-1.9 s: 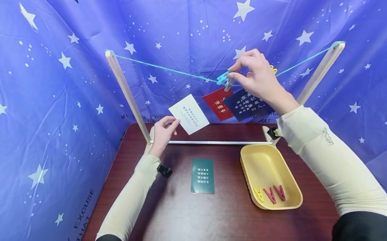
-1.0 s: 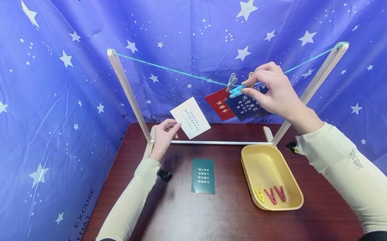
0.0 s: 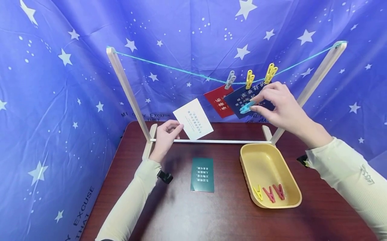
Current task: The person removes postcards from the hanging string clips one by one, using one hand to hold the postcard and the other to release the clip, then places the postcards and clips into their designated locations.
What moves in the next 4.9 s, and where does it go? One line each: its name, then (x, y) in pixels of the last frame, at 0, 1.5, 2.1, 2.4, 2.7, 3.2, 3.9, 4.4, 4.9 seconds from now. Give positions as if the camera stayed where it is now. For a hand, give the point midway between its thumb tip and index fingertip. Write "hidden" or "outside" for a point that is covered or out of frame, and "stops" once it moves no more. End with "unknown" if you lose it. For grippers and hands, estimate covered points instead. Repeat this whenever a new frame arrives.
white postcard: (193, 120) (196, 132) (195, 135) (195, 136) (196, 139) (197, 143) (199, 149) (201, 153) (202, 160)
light blue clothespin: (247, 108) (252, 122) (252, 126) (252, 129) (253, 133) (254, 139) (256, 148) (255, 156) (256, 160)
left hand: (186, 126) (189, 133) (187, 135) (188, 136) (189, 138) (191, 142) (193, 146) (194, 150) (195, 156)
right hand: (258, 107) (260, 120) (258, 124) (258, 128) (258, 131) (259, 137) (259, 145) (259, 153) (260, 157)

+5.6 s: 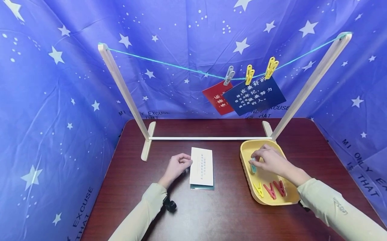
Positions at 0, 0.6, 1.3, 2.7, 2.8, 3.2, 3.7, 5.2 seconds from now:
light blue clothespin: (253, 166) (253, 170) (253, 174) stops
left hand: (196, 161) (197, 165) (197, 167) (196, 168) (196, 168) (195, 168) (193, 155) (207, 128)
right hand: (257, 162) (255, 166) (256, 170) (257, 171) (257, 170) (257, 168) (260, 161) (248, 110)

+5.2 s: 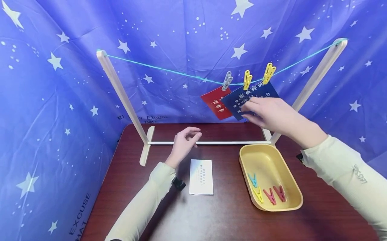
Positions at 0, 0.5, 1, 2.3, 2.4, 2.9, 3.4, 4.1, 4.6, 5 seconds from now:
grey clothespin: (227, 81) (227, 81) (227, 81) (228, 82) (228, 82) (229, 82) (229, 83) (230, 79) (232, 76) (235, 75)
left hand: (206, 132) (209, 120) (212, 111) (216, 112) (216, 112) (216, 112) (215, 112) (212, 113) (209, 113) (205, 114)
right hand: (246, 115) (238, 88) (234, 72) (234, 77) (234, 78) (238, 79) (239, 79) (243, 76) (246, 72) (248, 71)

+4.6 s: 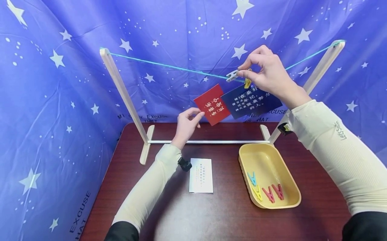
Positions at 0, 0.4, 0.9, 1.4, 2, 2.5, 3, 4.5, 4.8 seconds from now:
red postcard: (212, 105) (210, 106) (207, 108) (203, 112) (200, 115) (199, 120) (202, 127) (203, 147) (202, 152)
grey clothespin: (233, 76) (236, 75) (242, 78) (246, 81) (249, 93) (249, 107) (252, 117) (259, 144) (261, 146)
left hand: (209, 112) (205, 113) (202, 116) (199, 120) (196, 124) (194, 129) (197, 134) (196, 148) (196, 152)
right hand: (247, 72) (249, 71) (255, 75) (260, 78) (263, 92) (261, 107) (263, 117) (265, 143) (267, 144)

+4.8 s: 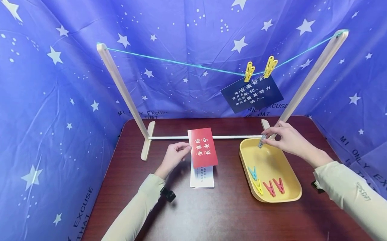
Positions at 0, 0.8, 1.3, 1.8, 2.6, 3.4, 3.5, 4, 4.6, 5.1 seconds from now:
red postcard: (203, 148) (201, 157) (201, 164) (202, 167) stops
grey clothespin: (262, 141) (264, 151) (264, 158) (263, 162) (261, 166) (263, 172) stops
left hand: (196, 148) (195, 156) (196, 162) (197, 165) (197, 168) (197, 169) (197, 169) (196, 170) (194, 168) (192, 166)
right hand: (268, 139) (268, 149) (268, 156) (267, 160) (265, 164) (266, 166) (266, 167) (266, 167) (266, 167) (268, 163)

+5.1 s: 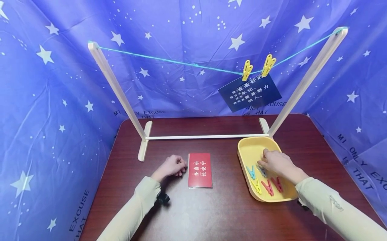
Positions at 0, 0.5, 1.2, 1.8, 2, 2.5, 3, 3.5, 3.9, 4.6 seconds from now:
left hand: (190, 167) (198, 156) (214, 131) (222, 109) (223, 106) (229, 102) (231, 100) (230, 102) stops
right hand: (267, 162) (259, 152) (254, 125) (256, 90) (260, 73) (255, 64) (254, 64) (253, 65) (254, 67) (260, 68)

